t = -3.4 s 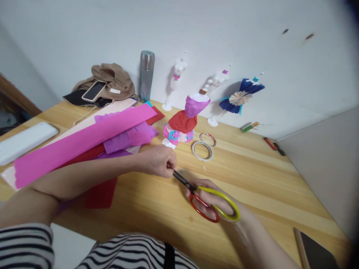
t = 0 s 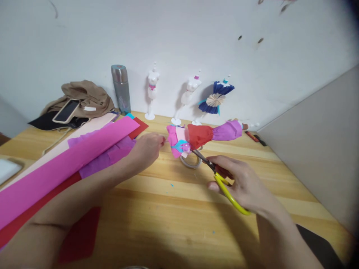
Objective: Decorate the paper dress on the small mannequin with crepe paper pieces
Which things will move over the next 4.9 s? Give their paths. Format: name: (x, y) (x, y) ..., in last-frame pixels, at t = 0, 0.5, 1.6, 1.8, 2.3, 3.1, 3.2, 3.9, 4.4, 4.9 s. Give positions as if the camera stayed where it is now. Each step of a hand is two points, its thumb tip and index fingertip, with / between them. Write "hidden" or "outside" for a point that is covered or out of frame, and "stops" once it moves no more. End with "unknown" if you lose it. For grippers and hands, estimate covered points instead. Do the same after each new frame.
scissors with red and yellow handles: (213, 167) (210, 170) (192, 175) (191, 175) (192, 175) (192, 176) (191, 175) (190, 176) (191, 178) (187, 179)
small mannequin in purple, red and pink paper dress: (200, 135) (199, 145) (183, 120) (181, 119) (176, 116) (172, 114) (171, 114) (170, 116) (171, 117) (172, 118)
left hand: (159, 143)/(164, 149) (160, 147)/(164, 154) (181, 156)/(179, 158) unknown
right hand: (203, 179)/(204, 168) (200, 182)/(199, 167) (216, 183)/(184, 191) (215, 182)/(183, 190) (215, 183)/(183, 189) (208, 181)/(180, 187) (208, 182)/(180, 187) (204, 183)/(178, 189) (202, 185)/(180, 191) (200, 191)/(176, 191)

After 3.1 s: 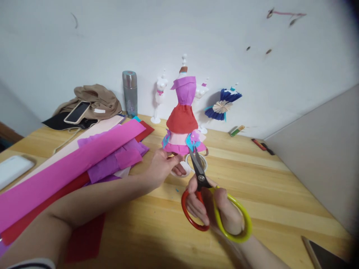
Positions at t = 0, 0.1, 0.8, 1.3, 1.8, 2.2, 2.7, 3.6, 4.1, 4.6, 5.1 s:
scissors with red and yellow handles: (202, 181) (202, 181) (201, 182) (201, 183) (197, 184) (199, 184) (213, 176) (218, 168) stops
small mannequin in purple, red and pink paper dress: (182, 120) (182, 119) (181, 121) (182, 122) (183, 124) (184, 124) (188, 125) (190, 125) stops
left hand: (185, 155)/(184, 159) (185, 156)/(184, 161) (187, 156)/(184, 167) (191, 155)/(184, 168) (185, 159)/(187, 162) (183, 159)/(185, 163) (190, 162)/(187, 166) (189, 165)/(188, 171) (190, 166)/(189, 171) (188, 166)/(187, 173) (188, 165)/(190, 171)
right hand: (219, 187)/(190, 192) (220, 189)/(189, 192) (216, 189)/(188, 194) (214, 191)/(189, 196) (211, 197)/(185, 196) (211, 195)/(184, 194) (203, 184)/(204, 162) (221, 171)/(214, 152) (220, 170)/(214, 152) (224, 168)/(216, 153) (219, 165)/(217, 156)

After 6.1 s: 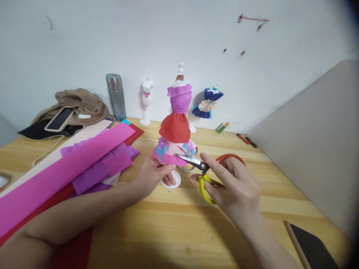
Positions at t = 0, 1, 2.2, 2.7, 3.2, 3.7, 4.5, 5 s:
scissors with red and yellow handles: (204, 167) (196, 169) (200, 165) stops
left hand: (175, 165)/(175, 172) (170, 156)/(168, 164) (173, 160)/(170, 167) (171, 161)/(171, 166) (172, 163)/(170, 167) unknown
right hand: (206, 167)/(199, 154) (195, 168)/(191, 157) (200, 163)/(196, 154) (200, 162)/(197, 154) stops

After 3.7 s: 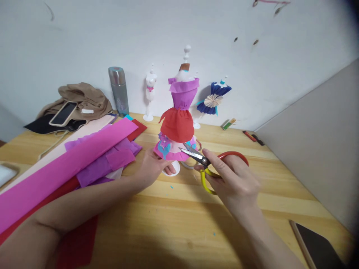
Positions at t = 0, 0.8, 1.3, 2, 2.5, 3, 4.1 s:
scissors with red and yellow handles: (205, 161) (206, 161) (206, 162) (207, 162) (207, 163) (206, 164) (179, 193)
small mannequin in purple, red and pink paper dress: (178, 124) (177, 125) (176, 125) (175, 126) (174, 126) (172, 122) (169, 125)
right hand: (209, 160)/(202, 150) (209, 160)/(202, 148) (208, 160)/(202, 149) (210, 160)/(203, 149) (212, 159)/(204, 150) (208, 161)/(203, 152) (177, 200)/(176, 194)

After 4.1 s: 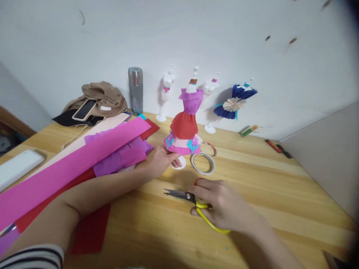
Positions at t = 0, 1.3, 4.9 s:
scissors with red and yellow handles: (191, 197) (196, 198) (177, 181)
small mannequin in purple, red and pink paper dress: (184, 126) (184, 127) (187, 134)
left hand: (182, 153)/(179, 161) (181, 155)/(179, 160) (176, 149)/(177, 153)
right hand: (189, 204)/(187, 197) (186, 212)/(186, 204) (173, 164)/(173, 158)

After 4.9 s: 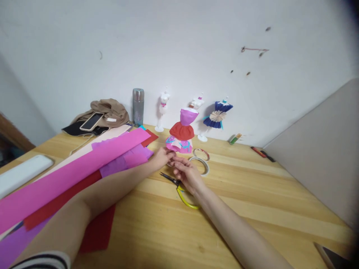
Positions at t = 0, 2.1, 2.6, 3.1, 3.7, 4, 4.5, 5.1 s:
small mannequin in purple, red and pink paper dress: (182, 132) (179, 111) stops
left hand: (175, 154)/(176, 157) (179, 123)/(177, 124) (179, 125)/(178, 125) unknown
right hand: (173, 163)/(173, 159) (172, 166)/(168, 171) (172, 167)/(168, 171) (174, 166)/(174, 171) (183, 158)/(185, 171) (187, 168)/(191, 181) (192, 174)/(194, 187) (191, 178)/(190, 188)

